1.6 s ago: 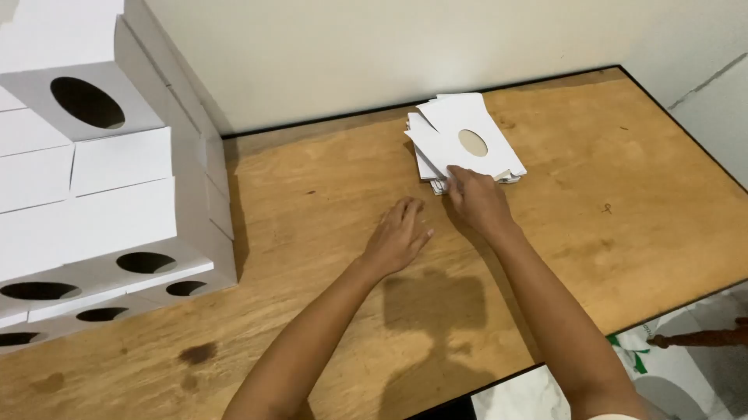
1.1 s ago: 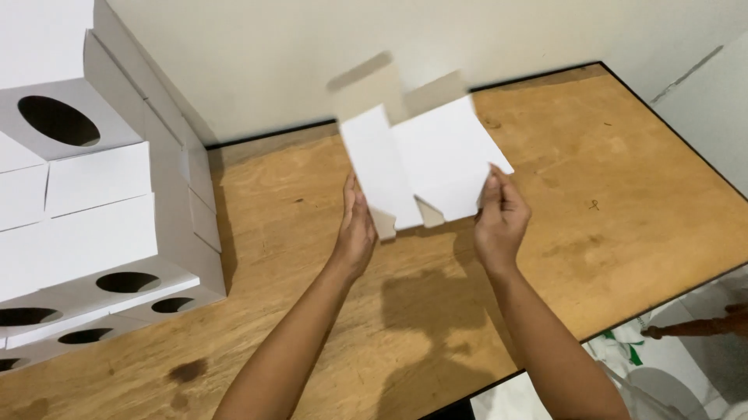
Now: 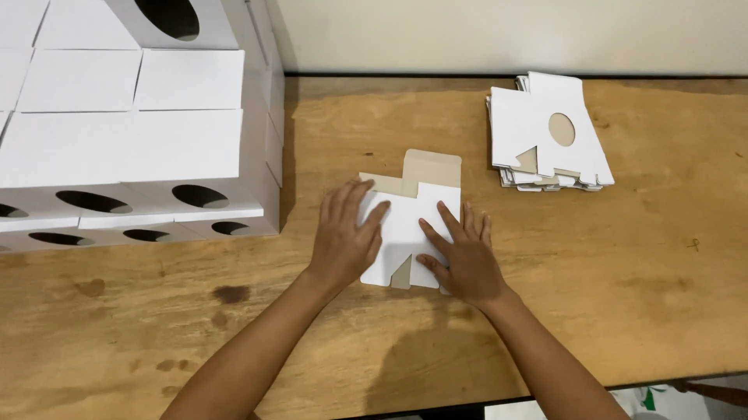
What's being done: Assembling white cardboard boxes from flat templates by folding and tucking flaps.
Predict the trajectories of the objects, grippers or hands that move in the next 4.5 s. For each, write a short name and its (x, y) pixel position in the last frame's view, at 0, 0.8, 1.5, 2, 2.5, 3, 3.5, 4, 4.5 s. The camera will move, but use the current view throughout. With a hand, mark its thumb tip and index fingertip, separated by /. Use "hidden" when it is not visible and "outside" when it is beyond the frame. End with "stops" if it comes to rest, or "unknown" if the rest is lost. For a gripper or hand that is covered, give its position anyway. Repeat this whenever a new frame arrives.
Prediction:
white cardboard box template with oval window: (409, 228) (411, 229) (412, 231) (414, 258) (399, 278) (385, 250) stops
left hand: (376, 221)/(388, 203) (429, 253)/(430, 213) (429, 255)/(431, 214) (423, 265)/(412, 247) (410, 295)/(415, 259) (405, 257)/(408, 222) (405, 258)/(407, 223) (408, 257)/(410, 221) (410, 261)/(406, 216)
right hand: (416, 256)/(418, 224) (451, 208)/(451, 207) (458, 265)/(454, 261) (467, 260)/(467, 221) (443, 248)/(444, 238) (435, 214)/(429, 210) (444, 231)/(434, 234) (444, 269)/(438, 269) (435, 226)/(430, 223)

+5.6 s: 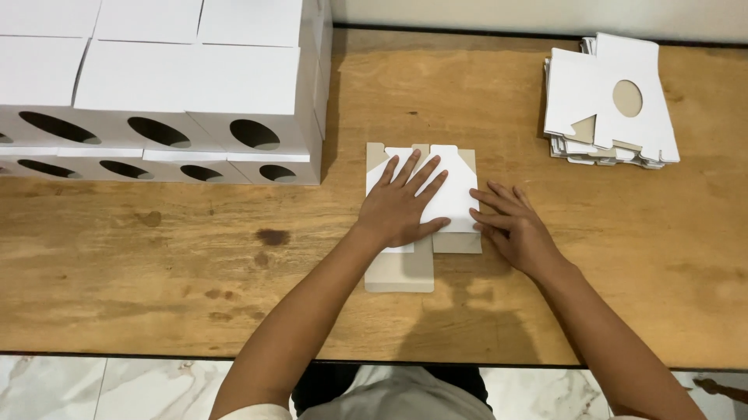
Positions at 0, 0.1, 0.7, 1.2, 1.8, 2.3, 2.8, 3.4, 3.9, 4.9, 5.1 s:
white cardboard box template with oval window: (422, 210) (422, 209) (426, 209) (438, 178) (467, 51) (411, 35) (388, 51) (412, 86) (423, 103) (430, 150) (428, 149)
left hand: (450, 220)/(445, 175) (449, 220)/(445, 176) (407, 172)/(394, 151) (421, 152)/(393, 111) (384, 57)/(404, 45) (345, 59)/outside (294, 105)/outside (278, 164)/(312, 64) (289, 252)/(317, 117) (417, 140)/(410, 124) (398, 113)/(391, 112)
right hand: (479, 229)/(470, 217) (478, 230)/(469, 215) (477, 227)/(478, 192) (468, 191)/(454, 149) (491, 84)/outside (504, 7)/outside (444, 131)/outside (467, 159)/(531, 59) (522, 177)/(571, 75) (485, 113)/(463, 96) (487, 99)/(473, 72)

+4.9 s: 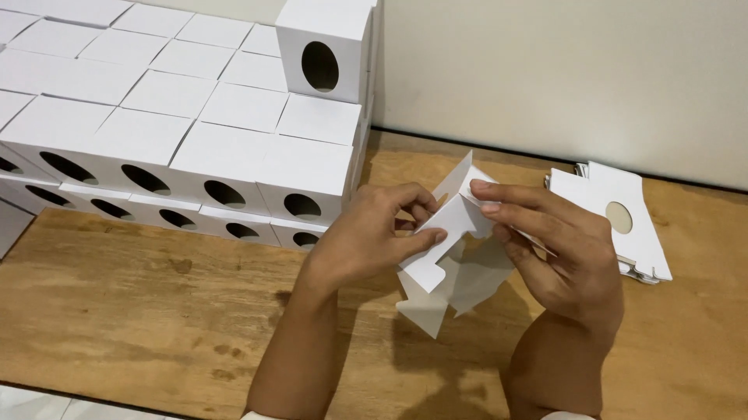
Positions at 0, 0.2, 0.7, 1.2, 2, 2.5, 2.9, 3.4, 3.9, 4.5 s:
white cardboard box template with oval window: (456, 245) (455, 244) (454, 145) (502, 155) (500, 181) (490, 171) (474, 162) (474, 189) (490, 184) (491, 208)
left hand: (444, 235)/(439, 221) (430, 212)/(425, 211) (446, 173)/(455, 172) (488, 205)/(504, 184) (478, 252)/(449, 137) (466, 237)/(432, 133) (455, 238)/(415, 124) (465, 238)/(430, 146) (481, 222)/(450, 130) (448, 202)/(455, 149)
right hand: (503, 223)/(488, 210) (505, 214)/(496, 195) (451, 278)/(471, 223) (510, 188)/(528, 174) (503, 225)/(503, 216) (505, 212)/(507, 212) (506, 199)/(508, 200) (510, 192)/(511, 189) (525, 198)/(517, 207) (579, 217)/(569, 219)

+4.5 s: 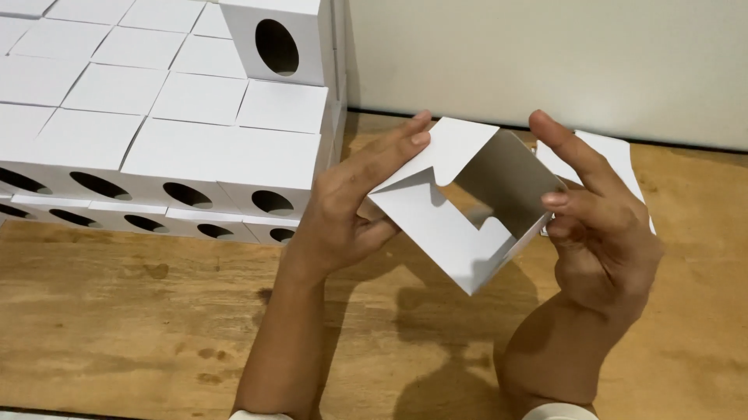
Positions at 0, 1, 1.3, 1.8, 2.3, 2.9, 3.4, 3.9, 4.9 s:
white cardboard box template with oval window: (464, 198) (483, 127) (465, 127) (496, 136) (496, 131) (456, 194) (440, 184) (464, 149) (446, 128)
left hand: (421, 193)/(420, 137) (420, 173)/(379, 119) (463, 202)/(392, 141) (473, 213)/(436, 180) (445, 240)/(403, 177) (446, 211)/(429, 146) (409, 174)/(403, 147) (424, 173)/(366, 133) (416, 198)/(392, 164)
right hand: (558, 203)/(547, 207) (509, 169)/(630, 123) (501, 176)/(647, 148) (557, 191)/(558, 118) (562, 181)/(546, 127) (502, 189)/(477, 148) (508, 220)/(451, 163) (535, 167)/(540, 114) (471, 227)/(553, 147)

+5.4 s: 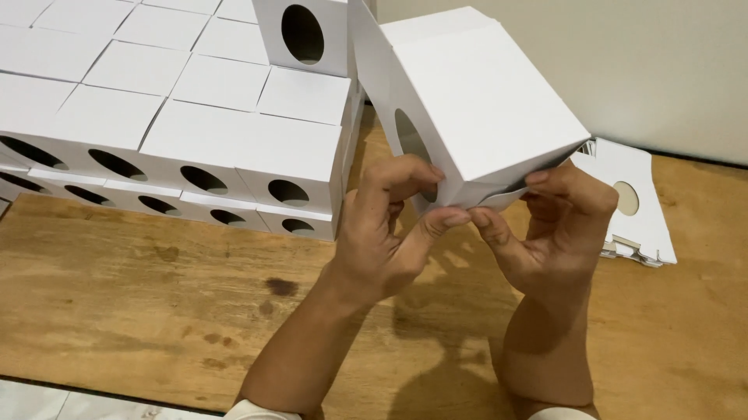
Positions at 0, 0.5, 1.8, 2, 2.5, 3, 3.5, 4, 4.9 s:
white cardboard box template with oval window: (477, 117) (469, 120) (484, 112) (491, 110) (503, 108) (533, 165) (490, 258) (462, 264) (471, 257)
left hand: (461, 214)/(431, 171) (453, 203)/(426, 168) (453, 221)/(415, 180) (459, 221)/(420, 162) (463, 199)/(444, 146) (513, 239)/(532, 185) (462, 288)/(464, 279) (431, 296)/(441, 277) (431, 321)/(423, 269)
right hand: (481, 213)/(545, 188) (486, 201)/(559, 153) (489, 204)/(577, 141) (529, 194)/(574, 136) (539, 175)/(571, 169) (548, 200)/(536, 190) (488, 293)/(493, 282) (475, 300)/(479, 290) (461, 326)/(507, 274)

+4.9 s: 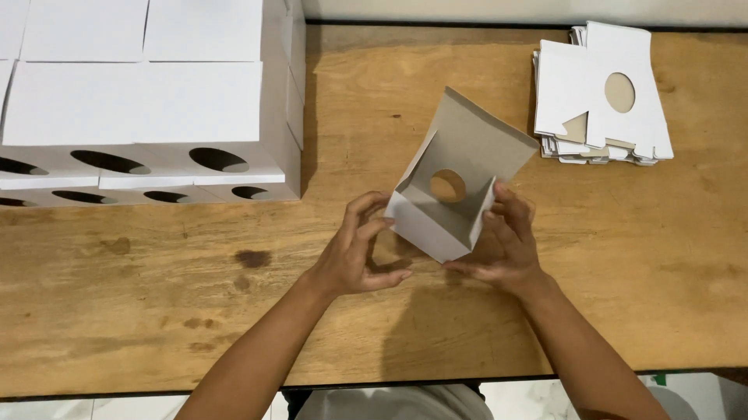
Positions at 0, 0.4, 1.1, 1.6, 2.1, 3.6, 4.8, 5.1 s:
white cardboard box template with oval window: (448, 196) (427, 211) (424, 217) (425, 215) (418, 211) (430, 227) stops
left hand: (413, 271)/(395, 220) (425, 277)/(415, 239) (433, 278)/(423, 260) (432, 275)/(420, 256) (426, 271)/(414, 245) (392, 257)/(382, 209) (424, 284)/(407, 239) (424, 288)/(410, 244)
right hand: (446, 267)/(488, 210) (448, 248)/(438, 226) (451, 249)/(435, 258) (476, 226)/(468, 229) (476, 224)/(467, 226) (475, 242)/(475, 216) (435, 267)/(435, 267) (438, 261)/(436, 265)

